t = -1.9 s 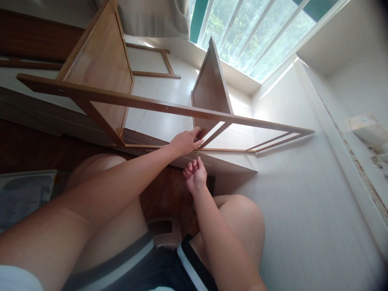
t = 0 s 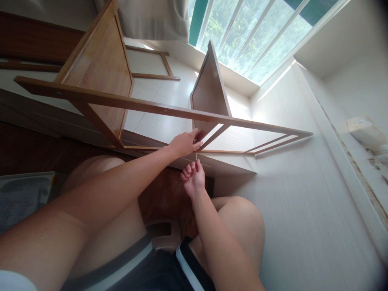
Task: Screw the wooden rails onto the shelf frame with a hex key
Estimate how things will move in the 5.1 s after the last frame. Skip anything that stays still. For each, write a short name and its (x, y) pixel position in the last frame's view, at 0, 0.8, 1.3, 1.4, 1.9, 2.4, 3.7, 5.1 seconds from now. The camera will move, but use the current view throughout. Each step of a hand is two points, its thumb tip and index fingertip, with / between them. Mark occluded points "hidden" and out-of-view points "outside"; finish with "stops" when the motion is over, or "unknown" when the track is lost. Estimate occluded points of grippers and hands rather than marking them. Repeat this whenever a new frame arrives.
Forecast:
left hand: (202, 143)/(197, 139) (195, 144)/(189, 139) (193, 175)/(183, 176) (187, 191)/(180, 189) (183, 205)/(181, 200) (185, 204)/(181, 200) stops
right hand: (197, 159)/(194, 169) (208, 163)/(201, 167) (204, 164)/(207, 168) (202, 163)/(208, 168) (191, 163)/(200, 168) (192, 165)/(200, 171) stops

